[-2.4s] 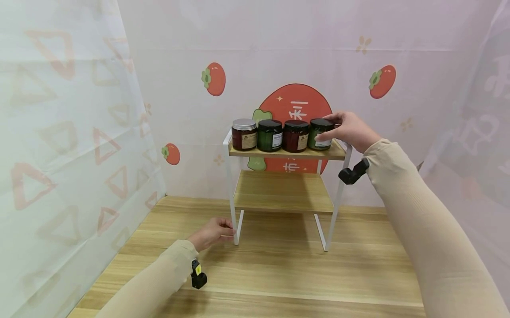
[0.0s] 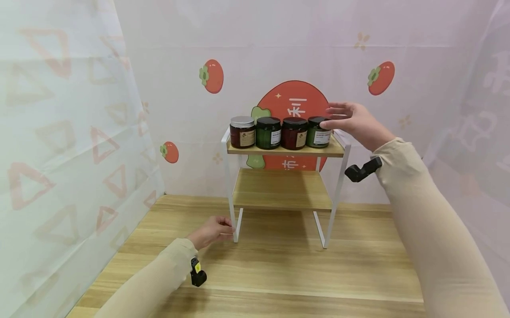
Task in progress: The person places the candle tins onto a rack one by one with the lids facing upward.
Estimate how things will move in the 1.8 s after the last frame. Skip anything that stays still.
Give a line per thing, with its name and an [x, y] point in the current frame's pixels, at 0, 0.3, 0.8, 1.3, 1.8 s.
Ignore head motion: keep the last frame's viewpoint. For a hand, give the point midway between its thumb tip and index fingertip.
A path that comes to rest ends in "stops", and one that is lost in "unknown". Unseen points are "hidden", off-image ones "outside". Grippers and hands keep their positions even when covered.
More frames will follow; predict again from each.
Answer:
right hand: [326, 112] [326, 112] [330, 118] [338, 144] [334, 175]

